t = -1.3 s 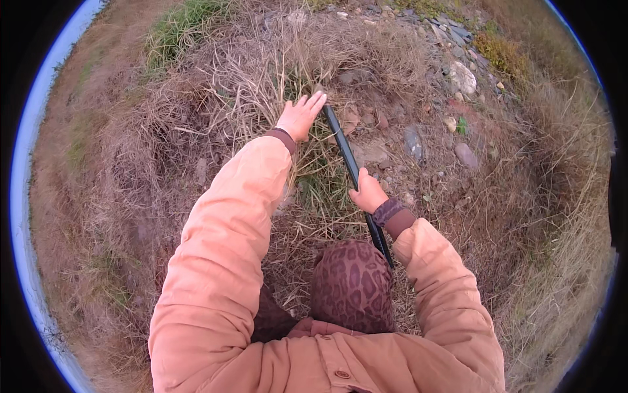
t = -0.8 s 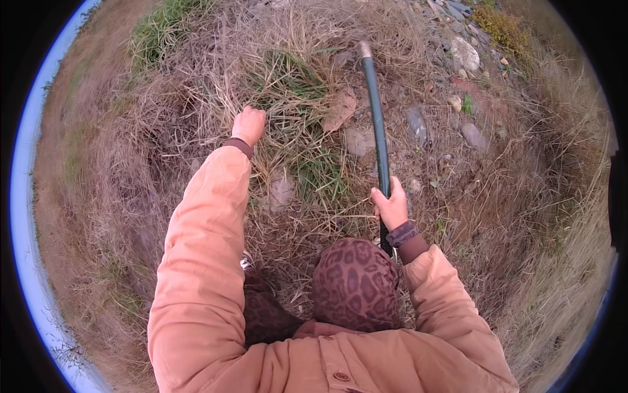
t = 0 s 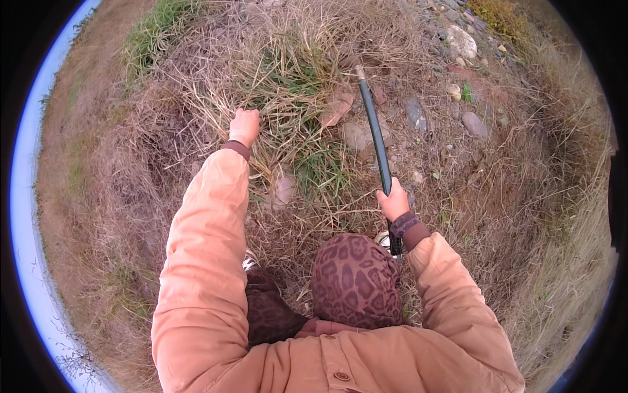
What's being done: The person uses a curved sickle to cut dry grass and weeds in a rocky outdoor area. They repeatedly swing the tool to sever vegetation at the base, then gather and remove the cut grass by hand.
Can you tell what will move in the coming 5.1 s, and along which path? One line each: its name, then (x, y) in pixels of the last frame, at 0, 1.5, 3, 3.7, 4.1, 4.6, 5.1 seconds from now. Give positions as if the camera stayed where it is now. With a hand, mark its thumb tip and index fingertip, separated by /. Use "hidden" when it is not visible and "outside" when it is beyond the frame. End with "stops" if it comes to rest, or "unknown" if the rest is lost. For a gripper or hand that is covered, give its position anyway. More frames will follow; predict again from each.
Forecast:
sickle with dark green handle: (380, 147) (377, 142) (344, 134) (353, 132) (355, 125) (356, 160) (343, 153)
left hand: (259, 121)/(255, 119) (255, 117)/(254, 117) (349, 201)/(353, 206) (359, 197)/(357, 205) (360, 186)/(362, 195) (353, 155)/(362, 161) (346, 157)/(356, 164)
right hand: (381, 192)/(388, 185) (376, 188)/(385, 185) (338, 146)/(333, 150) (347, 142)/(348, 149) (351, 133)/(350, 138) (328, 130)/(328, 133) (310, 141)/(310, 144)

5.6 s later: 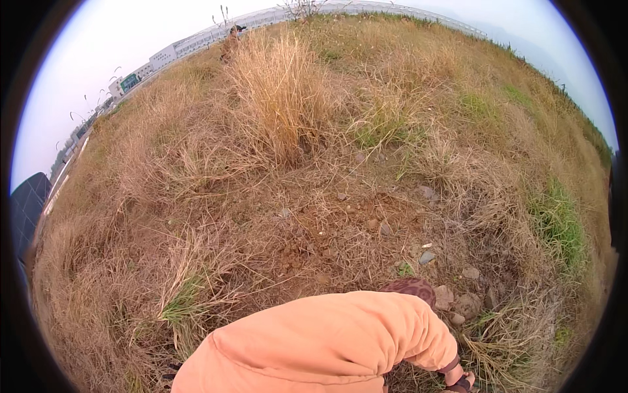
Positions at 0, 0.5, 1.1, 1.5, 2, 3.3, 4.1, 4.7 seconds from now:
left hand: (451, 388)/(450, 383) (443, 379)/(441, 375) (436, 387)/(434, 388) outside/(435, 391) outside outside outside outside
right hand: (464, 359)/(462, 359) (460, 365)/(459, 365) (454, 375)/(453, 376) (452, 381)/(451, 382) (449, 386)/(446, 386) (452, 385)/(448, 387) (449, 385)/(448, 387) (440, 386)/(439, 389)

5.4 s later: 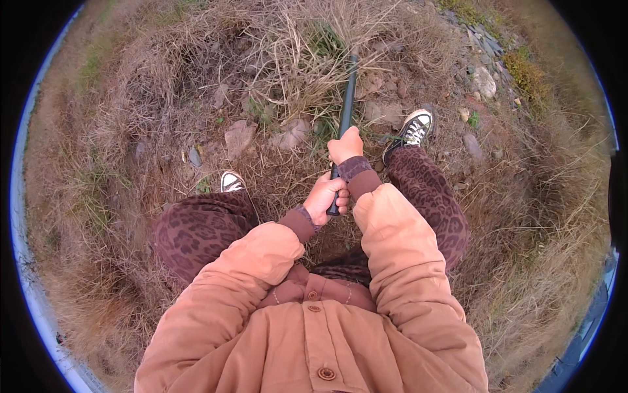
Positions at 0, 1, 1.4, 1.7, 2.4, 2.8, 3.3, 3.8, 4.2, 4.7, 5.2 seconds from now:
sickle with dark green handle: (346, 114) (389, 120) (394, 127) (374, 124) (345, 85) (412, 106) (391, 124) (359, 107) (381, 99) (438, 114) (348, 124)
left hand: (347, 187)/(344, 180) (358, 186)/(353, 169) (361, 184)/(357, 173) (350, 200)/(353, 186) (350, 183)/(336, 152) (353, 182)/(348, 158) (348, 185)/(341, 165) (341, 192)/(330, 172) (331, 161)/(343, 154) (366, 145)/(377, 127) (338, 96)/(353, 79)
right hand: (335, 141)/(346, 138) (362, 135)/(370, 136) (367, 138)/(374, 141) (347, 144)/(361, 147) (321, 128)/(337, 113) (371, 118)/(385, 121) (360, 133)/(370, 137) (334, 132)/(349, 132) (352, 113)/(366, 115) (405, 125)/(416, 127) (335, 155)/(350, 150)

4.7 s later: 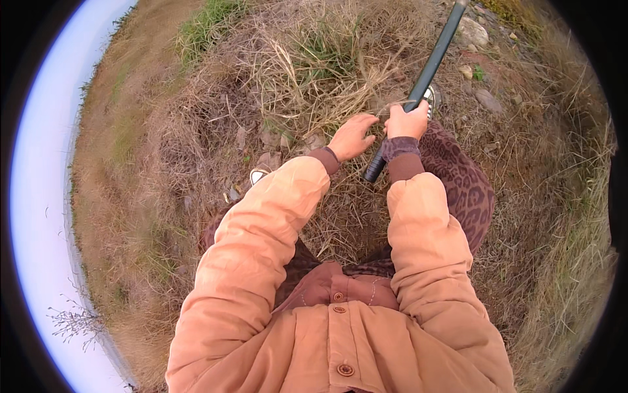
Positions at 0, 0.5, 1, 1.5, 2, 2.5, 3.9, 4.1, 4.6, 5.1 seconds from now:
sickle with dark green handle: (424, 82) (347, 126) (354, 115) (391, 98) (369, 117) (359, 103) (390, 96) (395, 84) (374, 112) (373, 111)
left hand: (373, 139)/(377, 118) (334, 104)/(340, 82) (354, 100)/(361, 91) (286, 90)/(288, 80) (314, 88)/(310, 70) (314, 85)/(305, 58) (296, 82)/(303, 70) (296, 82)/(303, 69) (296, 87)/(303, 69) (361, 113)/(368, 118)
right hand: (396, 106)/(410, 103) (344, 158)/(357, 149) (345, 151)/(358, 142) (374, 127)/(385, 124) (358, 147)/(365, 143) (353, 135)/(362, 128) (379, 136)/(386, 132) (378, 134)/(384, 130) (363, 147)/(371, 143) (362, 140)/(365, 142)

